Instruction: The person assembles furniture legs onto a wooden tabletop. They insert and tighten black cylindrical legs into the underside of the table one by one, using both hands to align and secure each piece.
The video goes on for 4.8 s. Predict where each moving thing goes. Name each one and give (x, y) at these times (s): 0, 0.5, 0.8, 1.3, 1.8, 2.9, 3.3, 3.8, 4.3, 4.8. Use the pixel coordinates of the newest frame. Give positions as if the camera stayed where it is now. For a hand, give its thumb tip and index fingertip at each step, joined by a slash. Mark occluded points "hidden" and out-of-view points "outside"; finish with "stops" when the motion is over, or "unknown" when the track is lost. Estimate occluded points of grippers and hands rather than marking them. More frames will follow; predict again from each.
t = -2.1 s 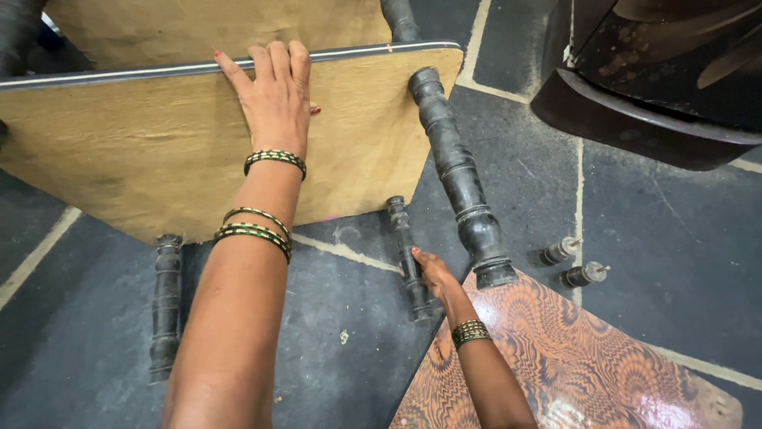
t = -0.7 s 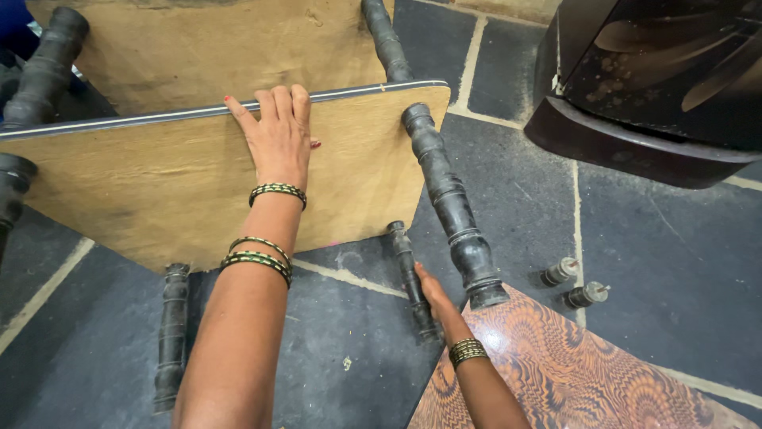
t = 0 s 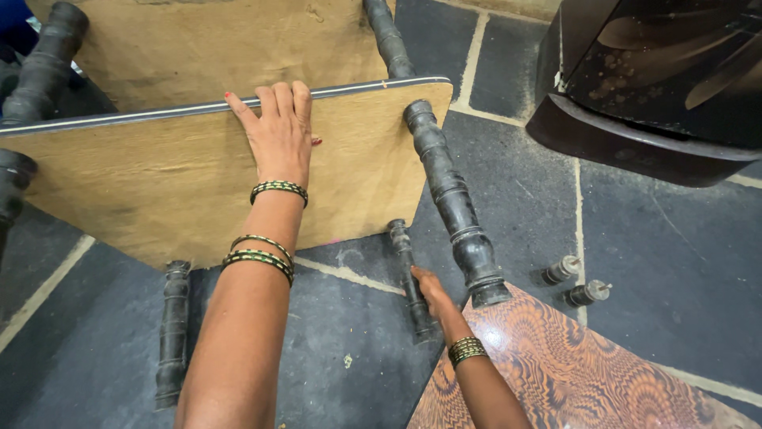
right hand: (411, 268)/(406, 277) (414, 262)/(409, 277) (397, 281)/(420, 268) (411, 268)/(408, 274) (409, 263)/(411, 274) (415, 271)/(409, 274) (402, 281)/(425, 271) (409, 270)/(408, 274) (406, 265)/(416, 272) (404, 272)/(426, 264)

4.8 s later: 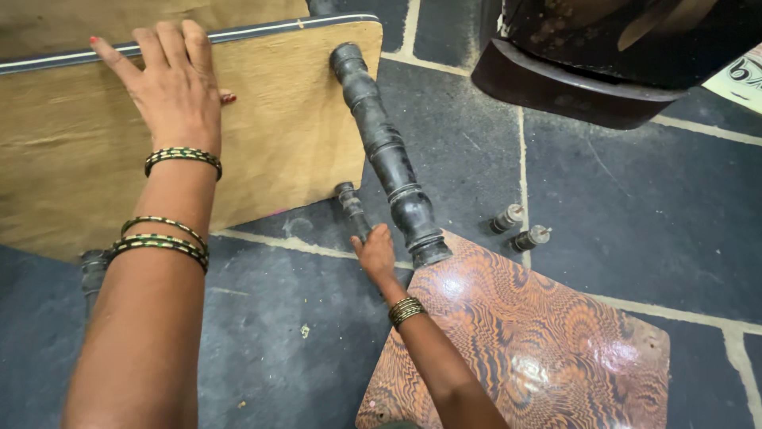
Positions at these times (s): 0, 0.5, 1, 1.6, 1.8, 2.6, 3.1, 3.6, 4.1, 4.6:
right hand: (353, 237)/(376, 227) (361, 227)/(354, 240) (352, 244)/(380, 226) (360, 233)/(365, 240) (357, 240)/(377, 228) (351, 231)/(360, 233) (364, 222)/(354, 234) (353, 237)/(376, 222) (362, 230)/(353, 238) (343, 237)/(370, 226)

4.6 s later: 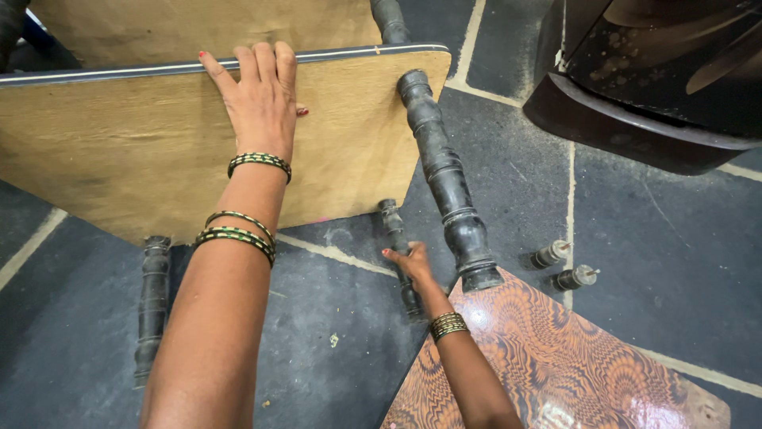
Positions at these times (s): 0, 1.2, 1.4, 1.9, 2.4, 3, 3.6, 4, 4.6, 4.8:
right hand: (384, 251)/(410, 242) (397, 243)/(393, 252) (392, 250)/(416, 240) (409, 240)/(396, 249) (392, 251)/(407, 248) (393, 252)/(408, 244) (388, 253)/(408, 241) (392, 251)/(409, 248) (393, 239)/(397, 252) (392, 248)/(397, 250)

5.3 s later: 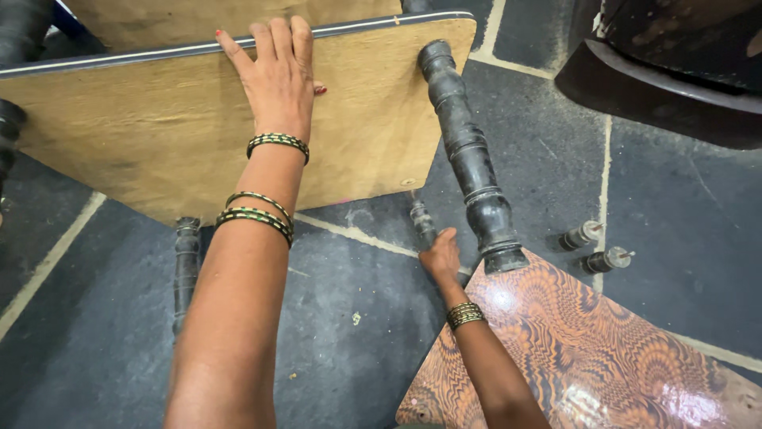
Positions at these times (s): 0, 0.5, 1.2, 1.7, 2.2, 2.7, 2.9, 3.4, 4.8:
black turned table leg: (436, 253) (432, 266) (433, 301) (439, 306) (416, 321) (382, 348) (360, 356) (372, 325) (369, 306)
left hand: (320, 89)/(291, 14) (320, 89)/(290, 18) (323, 95)/(303, 16) (348, 109)/(298, 31) (334, 277)/(333, 262) (318, 324)/(320, 311) (289, 325)/(287, 313) (298, 357)/(298, 349) (319, 364)/(311, 350)
right hand: (425, 251)/(445, 234) (409, 261)/(433, 239) (407, 305)/(427, 272) (414, 310)/(433, 277) (402, 331)/(415, 295) (378, 348)/(384, 309) (362, 360)/(366, 317) (388, 330)/(363, 308) (378, 304)/(355, 300)

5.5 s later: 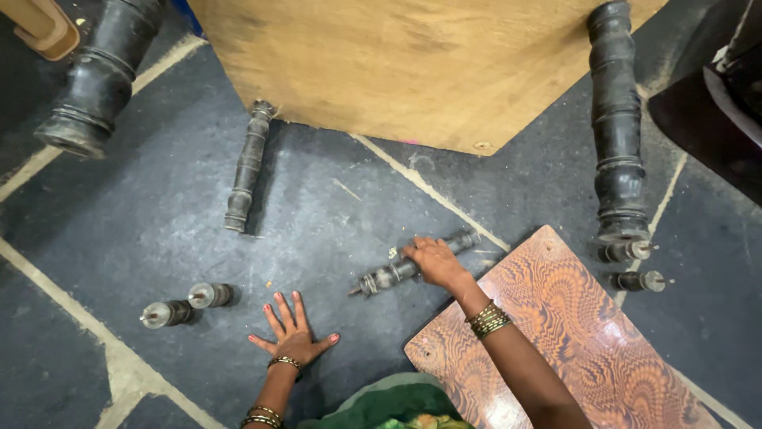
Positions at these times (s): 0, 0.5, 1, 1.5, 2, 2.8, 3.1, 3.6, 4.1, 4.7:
left hand: (341, 340)/(293, 293) (340, 337)/(293, 294) (338, 332)/(292, 292) (337, 325)/(294, 289) (319, 310)/(278, 271) (303, 265)/(293, 253) (321, 300)/(299, 260) (317, 308)/(293, 260) (311, 306)/(287, 259) (277, 188)/(247, 149)
right hand: (424, 265)/(405, 253) (417, 277)/(403, 248) (394, 257)/(397, 239) (372, 243)/(377, 226) (339, 236)/(345, 203) (342, 252)/(333, 206) (352, 252)/(342, 210) (383, 250)/(379, 206) (329, 242)/(379, 198) (333, 238)/(372, 195)

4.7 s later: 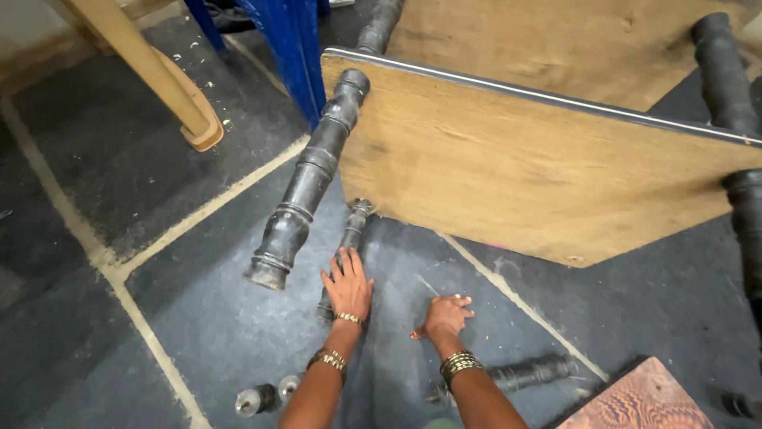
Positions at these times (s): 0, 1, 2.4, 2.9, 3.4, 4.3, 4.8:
left hand: (370, 282)/(351, 246) (358, 263)/(336, 247) (358, 260)/(349, 255) (342, 266)/(347, 234) (358, 269)/(342, 234) (339, 307)/(321, 276) (345, 303)/(339, 289)
right hand: (416, 336)/(457, 295) (416, 337)/(455, 295) (415, 336)/(452, 295) (413, 336)/(457, 294) (415, 337)/(459, 294) (364, 265)/(360, 266) (351, 269)/(344, 264)

